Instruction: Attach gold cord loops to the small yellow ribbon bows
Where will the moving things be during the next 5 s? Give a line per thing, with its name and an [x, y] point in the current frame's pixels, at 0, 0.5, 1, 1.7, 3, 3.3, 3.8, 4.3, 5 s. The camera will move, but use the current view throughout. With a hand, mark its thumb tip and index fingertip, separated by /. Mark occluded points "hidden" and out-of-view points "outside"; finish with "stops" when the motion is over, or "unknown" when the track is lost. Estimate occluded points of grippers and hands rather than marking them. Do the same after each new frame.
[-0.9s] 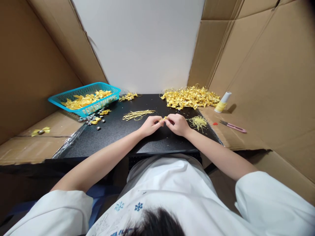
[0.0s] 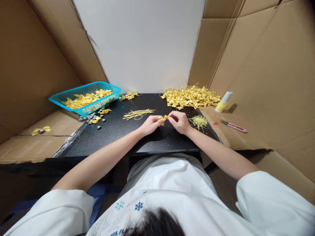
left hand: [165, 120]/[162, 126] [160, 120]/[157, 122] [165, 118]/[161, 120] [166, 123]/[166, 117] [166, 122]/[165, 121] [164, 117]/[164, 117] [163, 119]/[162, 116] [164, 121]/[162, 121] [164, 120]/[160, 121]
right hand: [168, 118]/[169, 121] [164, 120]/[166, 121] [164, 117]/[167, 120] [162, 120]/[165, 122] [165, 120]/[168, 127] [165, 115]/[167, 123] [166, 116]/[166, 124] [165, 118]/[166, 126] [165, 119]/[166, 126]

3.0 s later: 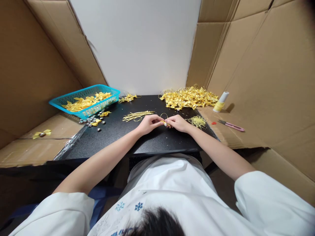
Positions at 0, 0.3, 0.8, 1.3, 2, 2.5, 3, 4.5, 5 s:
left hand: [165, 123]/[164, 122] [163, 118]/[163, 119] [162, 120]/[161, 117] [163, 122]/[161, 122] [162, 121]/[159, 122] [163, 123]/[160, 124] [162, 125]/[159, 127] [164, 119]/[160, 119] [163, 120]/[159, 123]
right hand: [164, 121]/[167, 128] [164, 116]/[166, 124] [164, 117]/[165, 125] [164, 120]/[165, 127] [164, 120]/[165, 127] [165, 123]/[167, 124] [165, 126]/[168, 127] [164, 123]/[167, 121] [163, 124]/[166, 125]

